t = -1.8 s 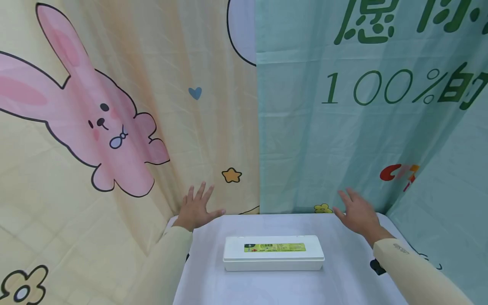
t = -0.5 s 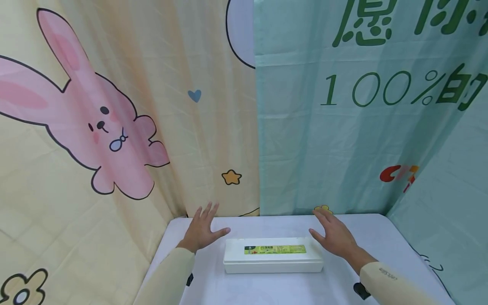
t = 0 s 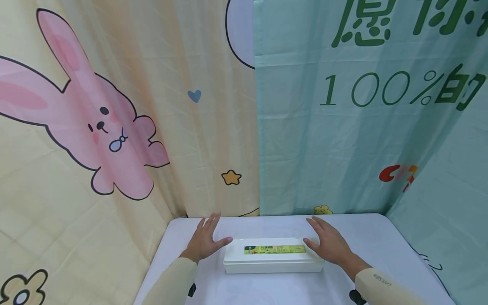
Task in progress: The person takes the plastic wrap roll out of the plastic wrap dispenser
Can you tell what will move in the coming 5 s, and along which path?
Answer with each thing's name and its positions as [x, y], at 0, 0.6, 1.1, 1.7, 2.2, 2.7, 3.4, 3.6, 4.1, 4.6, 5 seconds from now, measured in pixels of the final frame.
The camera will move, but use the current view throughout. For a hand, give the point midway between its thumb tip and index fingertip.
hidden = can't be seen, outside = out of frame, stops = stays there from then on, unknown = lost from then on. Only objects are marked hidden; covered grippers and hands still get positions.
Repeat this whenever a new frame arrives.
white dispenser lid with green label: [274, 250] [274, 250] [273, 250] [273, 250] [273, 251] [273, 251] [272, 250] [273, 249] [273, 248] [271, 242] [275, 240]
left hand: [224, 228] [230, 246] [230, 257] [233, 257] [235, 260] stops
right hand: [305, 231] [290, 248] [280, 253] [275, 254] [277, 257] [277, 255] [278, 257] [277, 257] [277, 257] [275, 250] [277, 245]

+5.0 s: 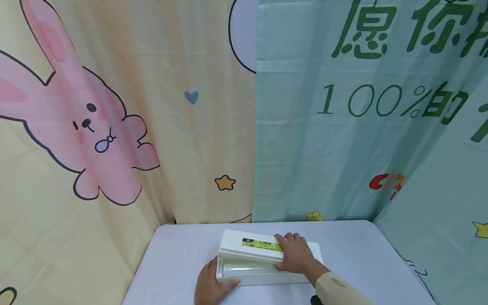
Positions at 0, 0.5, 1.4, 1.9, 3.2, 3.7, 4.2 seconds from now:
white dispenser lid with green label: [271, 247] [282, 244] [303, 244] [317, 246] [361, 261] [382, 276] [387, 279]
right hand: [273, 253] [282, 251] [304, 251] [318, 253] [364, 275] [384, 297] [388, 299]

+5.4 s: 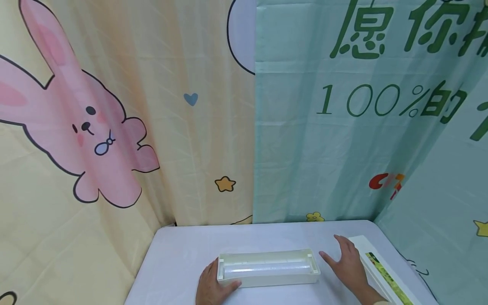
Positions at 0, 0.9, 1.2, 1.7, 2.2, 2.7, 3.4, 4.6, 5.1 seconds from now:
right hand: [328, 248] [294, 253] [288, 260] [285, 266] [281, 271] [281, 273] [279, 272] [279, 266] [280, 265]

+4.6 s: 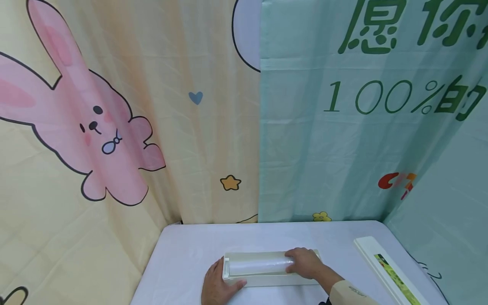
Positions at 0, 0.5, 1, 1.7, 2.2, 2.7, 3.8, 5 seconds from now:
plastic wrap roll: [272, 264] [273, 263] [275, 263] [278, 260] [285, 254] [302, 243] [347, 251] [348, 256]
right hand: [284, 266] [286, 265] [289, 264] [294, 262] [301, 261] [318, 254] [359, 272] [362, 279]

